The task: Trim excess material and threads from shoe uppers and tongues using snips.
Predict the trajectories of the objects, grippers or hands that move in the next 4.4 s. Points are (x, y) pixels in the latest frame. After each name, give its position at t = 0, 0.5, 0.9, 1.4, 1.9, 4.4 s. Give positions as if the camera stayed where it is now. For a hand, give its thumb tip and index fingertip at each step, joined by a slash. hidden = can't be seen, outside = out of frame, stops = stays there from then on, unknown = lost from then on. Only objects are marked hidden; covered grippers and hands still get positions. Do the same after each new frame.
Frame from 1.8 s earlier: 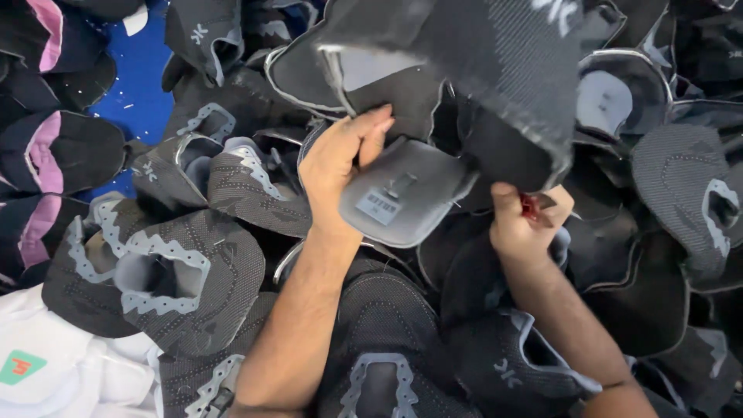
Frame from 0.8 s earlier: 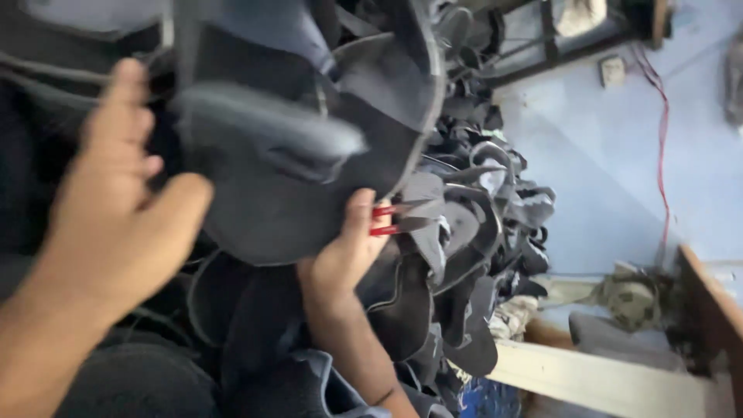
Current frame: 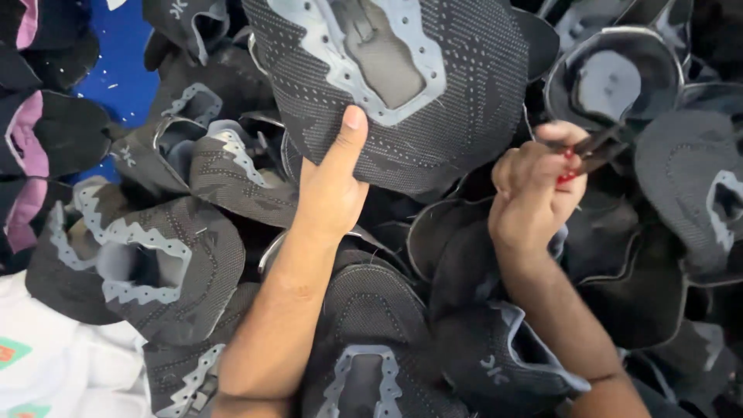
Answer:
red-handled thread snips: (586, 154) (483, 147) (471, 160) (454, 160) hidden hidden
black knit shoe upper with grey trim: (389, 75) (398, 94) (418, 101) (414, 91) (431, 90) (467, 86)
left hand: (353, 114)/(360, 74) (373, 119)/(373, 92) (394, 130)/(397, 103) (392, 129)/(390, 104) (403, 131)/(406, 100) (411, 89)/(441, 81)
right hand: (561, 160)/(538, 137) (463, 154)/(494, 156) (455, 167)/(483, 171) (440, 171)/(471, 172) (551, 150)/(526, 164) unknown

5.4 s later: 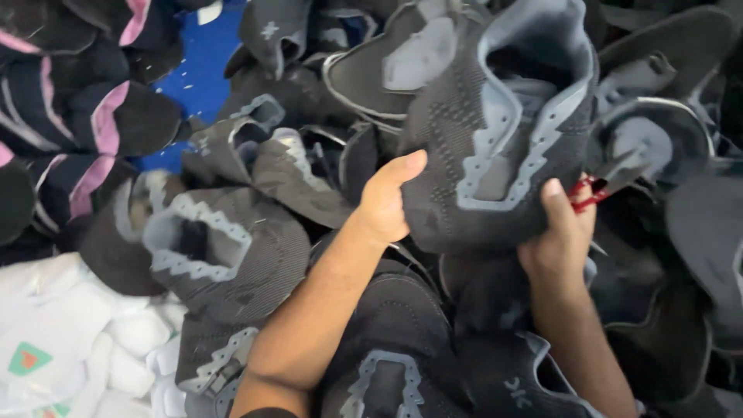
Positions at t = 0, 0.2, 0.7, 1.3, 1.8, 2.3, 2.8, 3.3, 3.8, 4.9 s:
red-handled thread snips: (598, 188) (594, 197) (488, 276) (585, 195) (583, 201) (582, 211) (623, 207) (636, 193) (635, 195) (591, 219)
black knit shoe upper with grey trim: (505, 134) (492, 145) (481, 148) (488, 170) (496, 170) (495, 163) (451, 129) (513, 311) (394, 344) (394, 344)
black knit shoe upper with grey trim: (395, 64) (395, 64) (395, 64) (395, 64) (395, 64) (395, 64) (395, 64) (395, 64) (395, 64) (526, 69)
left hand: (418, 157)/(458, 151) (401, 171)/(447, 156) (487, 260)/(470, 140) (398, 151)/(459, 134) (446, 200)/(488, 224) (463, 189)/(485, 202) (399, 141)/(407, 124) (483, 255)/(488, 251) (387, 125)/(364, 97) (457, 159)/(443, 157)
right hand: (546, 185)/(556, 143) (537, 197)/(549, 159) (481, 294)/(486, 266) (537, 194)/(526, 169) (548, 193)/(519, 182) (542, 197)/(524, 182) (591, 199)/(558, 199) (617, 190)/(576, 189) (612, 189)/(572, 194) (556, 189)/(550, 176)

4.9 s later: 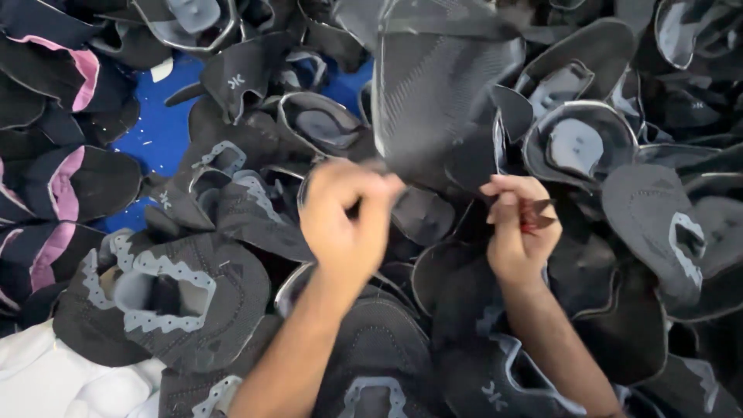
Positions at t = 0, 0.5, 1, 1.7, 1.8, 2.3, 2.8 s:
red-handled thread snips: (535, 217) (556, 226) (504, 227) (445, 229) (462, 212) hidden hidden
black knit shoe upper with grey trim: (441, 87) (460, 218) (389, 184) (381, 226) (380, 228) (385, 245) (357, 224)
left hand: (396, 177)/(381, 178) (462, 324)/(481, 306) (330, 143)/(351, 123) (364, 202)/(358, 155) (365, 214)/(368, 170) (368, 248)/(368, 220) (413, 307)/(412, 304)
right hand: (500, 192)/(492, 180) (571, 241)/(504, 206) (440, 242)/(429, 217) (418, 226)/(395, 222) (438, 205)/(410, 212) (421, 183)/(423, 204) (438, 184)/(436, 209)

